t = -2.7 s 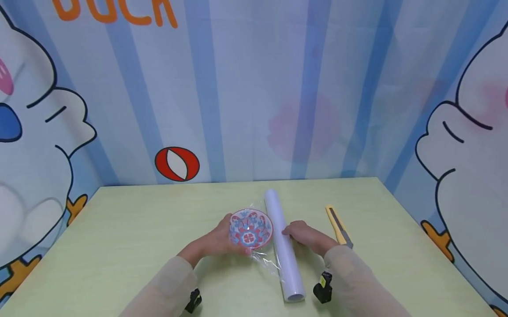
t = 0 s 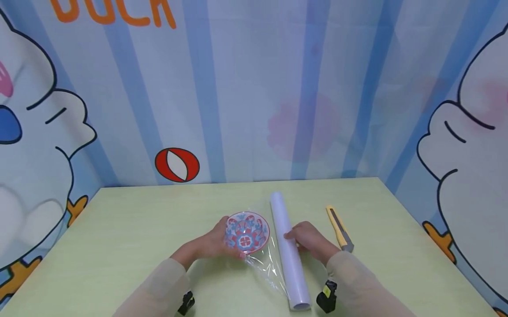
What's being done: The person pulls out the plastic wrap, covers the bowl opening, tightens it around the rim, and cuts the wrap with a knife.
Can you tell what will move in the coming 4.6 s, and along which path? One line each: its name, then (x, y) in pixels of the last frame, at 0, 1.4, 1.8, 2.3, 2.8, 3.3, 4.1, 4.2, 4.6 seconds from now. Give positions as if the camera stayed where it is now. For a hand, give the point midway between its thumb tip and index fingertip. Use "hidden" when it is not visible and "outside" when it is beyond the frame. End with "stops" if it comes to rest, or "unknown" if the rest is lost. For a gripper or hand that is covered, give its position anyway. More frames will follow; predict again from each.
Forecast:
roll of plastic wrap: (287, 248) (299, 251) (297, 250) (300, 251) (299, 250) (301, 248) (297, 252) stops
right hand: (284, 231) (295, 231) (293, 231) (296, 232) (295, 232) (296, 232) (330, 221) (335, 224) (335, 228)

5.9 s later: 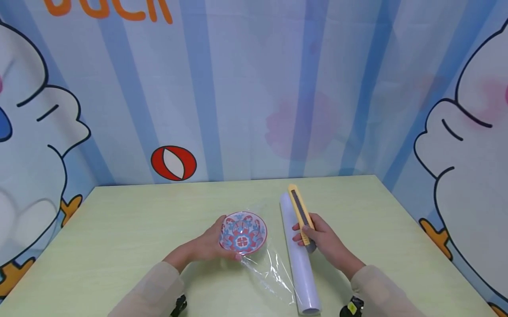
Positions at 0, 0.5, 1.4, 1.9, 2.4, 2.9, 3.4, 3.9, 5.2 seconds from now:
yellow utility knife: (302, 218) (297, 218) (295, 221) (291, 227) (296, 230) (301, 233) (294, 233) (303, 238) (289, 229)
right hand: (297, 217) (292, 216) (289, 209) (280, 215) (285, 214) (292, 216) (288, 210) (292, 211) (281, 208)

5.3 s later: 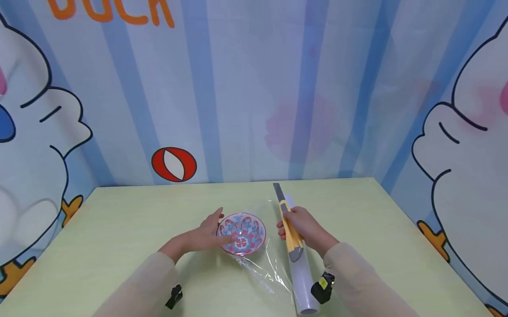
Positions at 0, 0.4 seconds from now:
left hand: (231, 217) (248, 203)

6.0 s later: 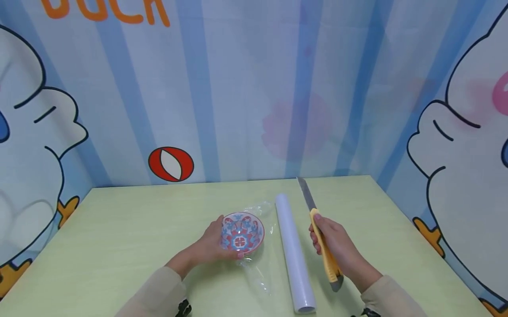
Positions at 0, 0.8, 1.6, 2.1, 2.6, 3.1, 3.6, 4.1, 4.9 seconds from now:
yellow utility knife: hidden (324, 240) (334, 237) (338, 238) (334, 239) stops

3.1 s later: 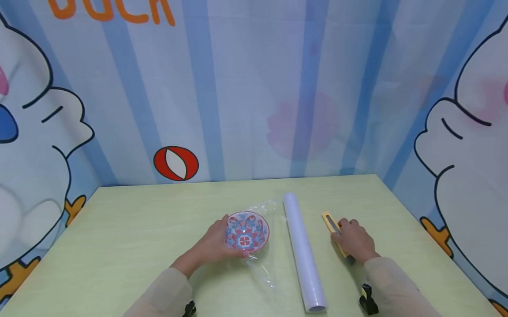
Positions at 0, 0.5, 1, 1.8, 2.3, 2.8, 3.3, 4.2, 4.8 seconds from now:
right hand: (330, 225) (312, 204) (264, 199) (259, 216) (260, 221) (262, 235) (271, 234) (267, 255) (268, 247)

